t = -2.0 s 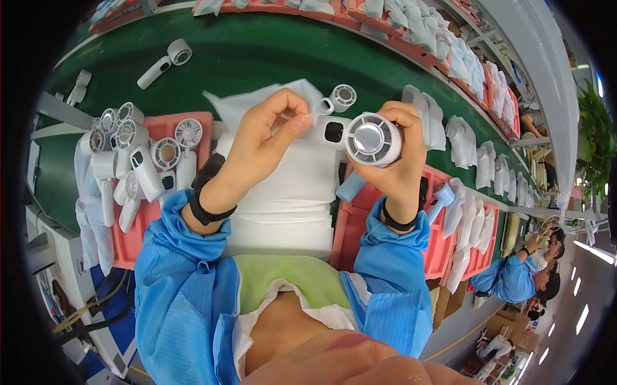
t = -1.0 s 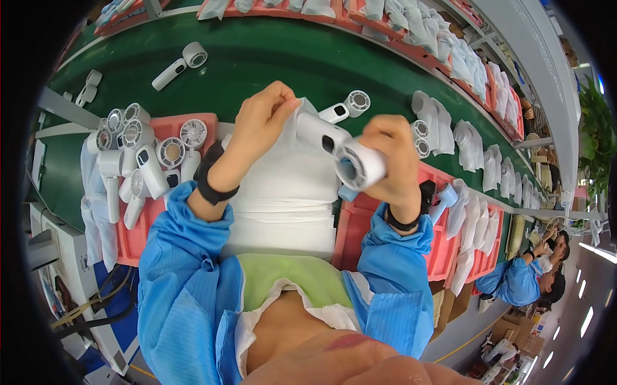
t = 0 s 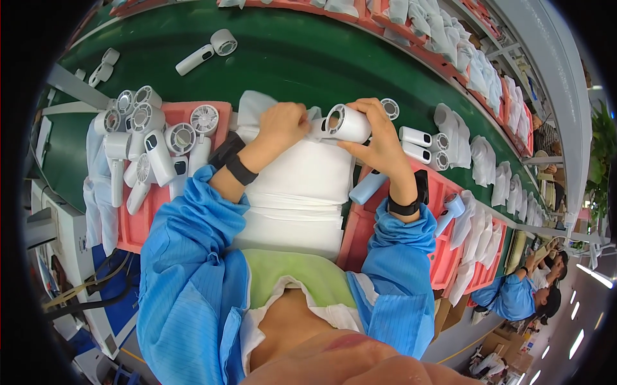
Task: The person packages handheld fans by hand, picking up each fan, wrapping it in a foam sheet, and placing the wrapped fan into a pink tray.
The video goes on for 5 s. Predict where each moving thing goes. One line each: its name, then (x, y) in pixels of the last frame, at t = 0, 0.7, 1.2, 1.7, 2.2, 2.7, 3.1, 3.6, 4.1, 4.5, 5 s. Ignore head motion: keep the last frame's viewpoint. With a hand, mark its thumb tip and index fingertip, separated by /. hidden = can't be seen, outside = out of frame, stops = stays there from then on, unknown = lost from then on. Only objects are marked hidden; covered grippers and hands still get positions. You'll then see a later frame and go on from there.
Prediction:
white handheld fan: (333, 125) (342, 106) (337, 120) (339, 123) (351, 109) (360, 115) (424, 87) (448, 115) stops
white handheld fan: (424, 139) (424, 139) (424, 139) (424, 139) (424, 139) (424, 139) (424, 139) (451, 155) (468, 140) (368, 150) (366, 128)
white foam sleeve: (260, 109) (277, 78) (317, 109) (339, 114) (351, 109) (360, 115) (424, 87) (448, 115) stops
white foam sleeve: hidden hidden hidden hidden hidden hidden hidden (288, 154) (314, 160) (335, 123) (351, 122)
left hand: (301, 123)/(299, 121) (315, 93)/(317, 93) (342, 155)/(357, 143) (341, 156)/(359, 118) (336, 143)/(327, 108) (324, 145)/(316, 129) (322, 123)/(319, 113) (329, 168)/(324, 160) (336, 146)/(328, 141) (330, 120)/(331, 124) (348, 166)/(365, 151)
right hand: (343, 144)/(349, 107) (348, 137)/(379, 101) (340, 137)/(352, 101) (338, 155)/(364, 104) (343, 142)/(360, 117) (339, 136)/(360, 117) (411, 110)/(417, 104) (451, 155)/(454, 137) (487, 140)/(490, 125) (349, 161)/(363, 118) (353, 136)/(370, 98)

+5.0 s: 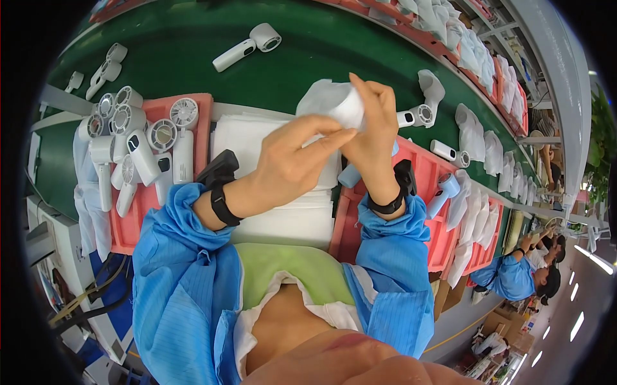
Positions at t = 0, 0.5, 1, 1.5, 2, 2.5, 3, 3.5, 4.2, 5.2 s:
white handheld fan: (339, 108) (336, 115) (338, 103) (349, 91) (445, 103) stops
white handheld fan: (450, 153) (450, 153) (450, 153) (450, 153) (450, 153) (479, 127) (355, 120) (336, 113) (327, 99) (406, 86)
white handheld fan: (413, 117) (413, 117) (413, 117) (413, 117) (413, 117) (413, 117) (413, 117) (413, 117) (413, 117) (438, 139)
white foam sleeve: (330, 104) (336, 110) (339, 103) (350, 91) (445, 103) stops
white foam sleeve: hidden hidden hidden hidden (276, 142) (289, 149) (318, 113) (329, 100) (327, 99) (406, 86)
left hand: (330, 151)/(347, 134) (312, 125)/(309, 82) (323, 135)/(312, 113) (290, 91)/(282, 82) (313, 157)/(310, 143) (319, 146)/(312, 141) (316, 111)/(314, 116) (327, 151)/(340, 136) (308, 122)/(294, 90) (316, 155)/(312, 148)
right hand: (337, 120)/(351, 79) (312, 155)/(320, 117) (328, 128)/(344, 102) (337, 109)/(343, 101) (458, 130)/(458, 131) (484, 126)/(493, 127) (346, 140)/(360, 97) (329, 126)/(344, 83) (331, 124)/(346, 101) (445, 120)/(446, 114)

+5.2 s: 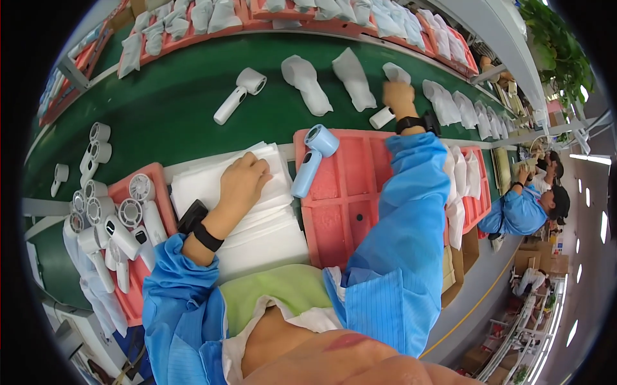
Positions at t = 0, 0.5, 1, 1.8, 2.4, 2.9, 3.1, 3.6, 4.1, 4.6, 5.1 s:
white handheld fan: (388, 115) (379, 84) (182, 179) (123, 181) (161, 157) (184, 160) (295, 62) (297, 88) stops
white handheld fan: (240, 93) (240, 93) (240, 93) (240, 93) (240, 93) (240, 93) (240, 93) (270, 93) (171, 134) (151, 188) (167, 182)
white foam sleeve: (224, 180) (239, 176) (173, 153) (182, 147) (198, 141) (205, 152) (296, 62) (297, 88) stops
white foam sleeve: hidden hidden hidden hidden hidden hidden (221, 184) (221, 184) (240, 183) (225, 156) (214, 152)
left hand: (269, 179)/(263, 174) (251, 156)/(246, 154) (212, 146)/(218, 146) (239, 165)/(224, 126) (230, 163)/(213, 158) (209, 138)/(200, 136) (269, 163)/(259, 155) (276, 173)/(269, 169) (256, 156)/(253, 156) (216, 139)/(221, 142) (237, 167)/(236, 153)
right hand: (386, 94)/(386, 88) (394, 91)/(399, 72) (253, 172)/(234, 130) (237, 174)/(232, 117) (252, 154)/(253, 126) (274, 157)/(273, 131) (322, 75)/(329, 65) (293, 78)/(305, 69) (308, 89)/(318, 60) (271, 165)/(266, 109) (246, 167)/(220, 129)

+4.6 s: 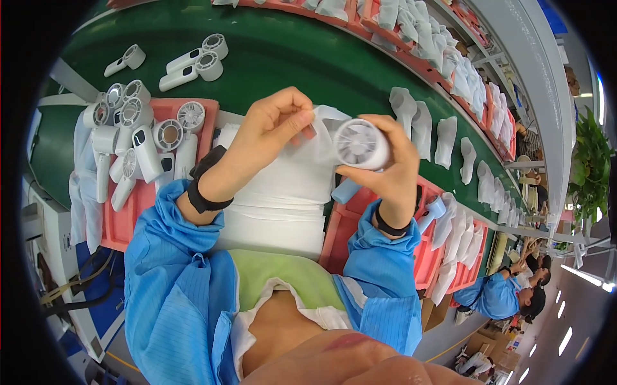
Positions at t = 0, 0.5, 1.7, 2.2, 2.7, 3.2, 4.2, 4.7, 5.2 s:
white handheld fan: (349, 140) (322, 138) (338, 123) (348, 102) (392, 101) stops
white handheld fan: (192, 72) (192, 72) (192, 72) (192, 72) (192, 72) (192, 72) (368, 129) (307, 117) (318, 106)
white foam sleeve: (318, 137) (312, 128) (332, 120) (347, 105) (392, 101) stops
white foam sleeve: hidden hidden hidden hidden (271, 151) (271, 151) (293, 130) (297, 100) (316, 103)
left hand: (312, 116)/(312, 121) (316, 152)/(326, 139) (301, 147)/(315, 108) (311, 123)/(303, 113) (325, 166)/(320, 155) (318, 171)/(314, 163) (311, 114)/(306, 115) (310, 132)/(311, 118) (311, 129)/(329, 104)
right hand: (344, 165)/(368, 117) (314, 154)/(317, 109) (322, 155)/(332, 122) (340, 129)/(354, 113) (383, 114)/(396, 105) (285, 97)/(293, 65) (383, 158)/(409, 123) (312, 131)/(325, 85) (312, 126)/(343, 92)

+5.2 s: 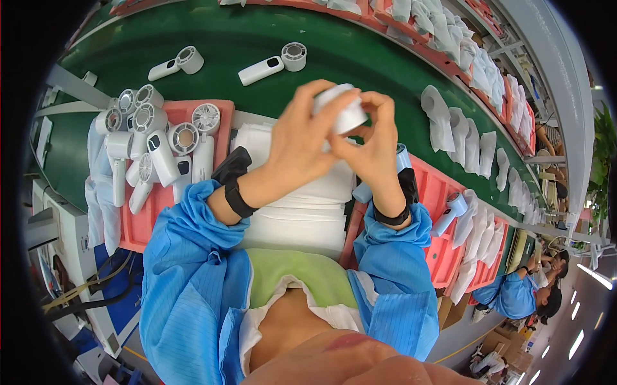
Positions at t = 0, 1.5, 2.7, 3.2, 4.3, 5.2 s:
white handheld fan: (339, 111) (443, 128) stops
white handheld fan: (274, 64) (274, 64) (443, 156) (364, 134) (369, 116) (360, 110)
white foam sleeve: (337, 106) (443, 128) stops
white foam sleeve: hidden (287, 155) (317, 143) (302, 103) (359, 109) (359, 109)
left hand: (333, 132)/(351, 106) (338, 177)/(335, 164) (341, 132)/(334, 131) (320, 100)/(323, 104) (345, 149)/(364, 126) (335, 133)/(324, 120)
right hand: (334, 129)/(364, 93) (377, 82)/(390, 63) (433, 172)/(461, 139) (365, 159)/(384, 121) (340, 129)/(368, 92) (343, 135)/(361, 114)

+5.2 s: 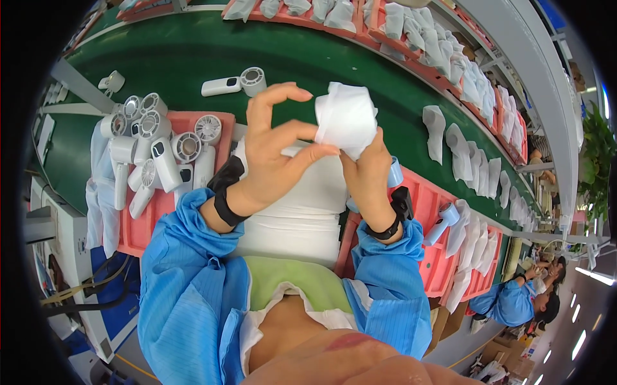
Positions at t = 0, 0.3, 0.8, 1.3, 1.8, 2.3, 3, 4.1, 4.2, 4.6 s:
white handheld fan: (347, 120) (361, 101) (405, 114) stops
white handheld fan: (234, 84) (234, 84) (234, 84) (355, 106) (327, 140) (326, 118) (321, 107) (233, 125) stops
white handheld fan: (161, 154) (161, 154) (161, 154) (161, 154) (161, 154) (161, 154) (161, 154) (161, 154) (161, 154) (172, 134)
white foam sleeve: (347, 120) (361, 101) (405, 114) stops
white foam sleeve: hidden hidden (293, 161) (312, 167) (311, 134) (322, 111) (328, 107) (233, 125) stops
left hand: (327, 144)/(317, 133) (320, 124)/(311, 116) (342, 184)/(344, 171) (337, 152)/(334, 146) (316, 123)/(318, 121) (336, 164)/(349, 143) (315, 124)/(305, 100) (333, 190)/(332, 172) (324, 189)/(323, 174) (342, 180)/(341, 172)
right hand: (335, 148)/(352, 127) (361, 123)/(366, 116) (279, 94)/(289, 66) (407, 126)/(421, 76) (347, 159)/(363, 117) (335, 134)/(359, 94) (331, 138)/(340, 111) (203, 115)/(179, 79) (178, 125)/(150, 101) (207, 109)/(198, 72)

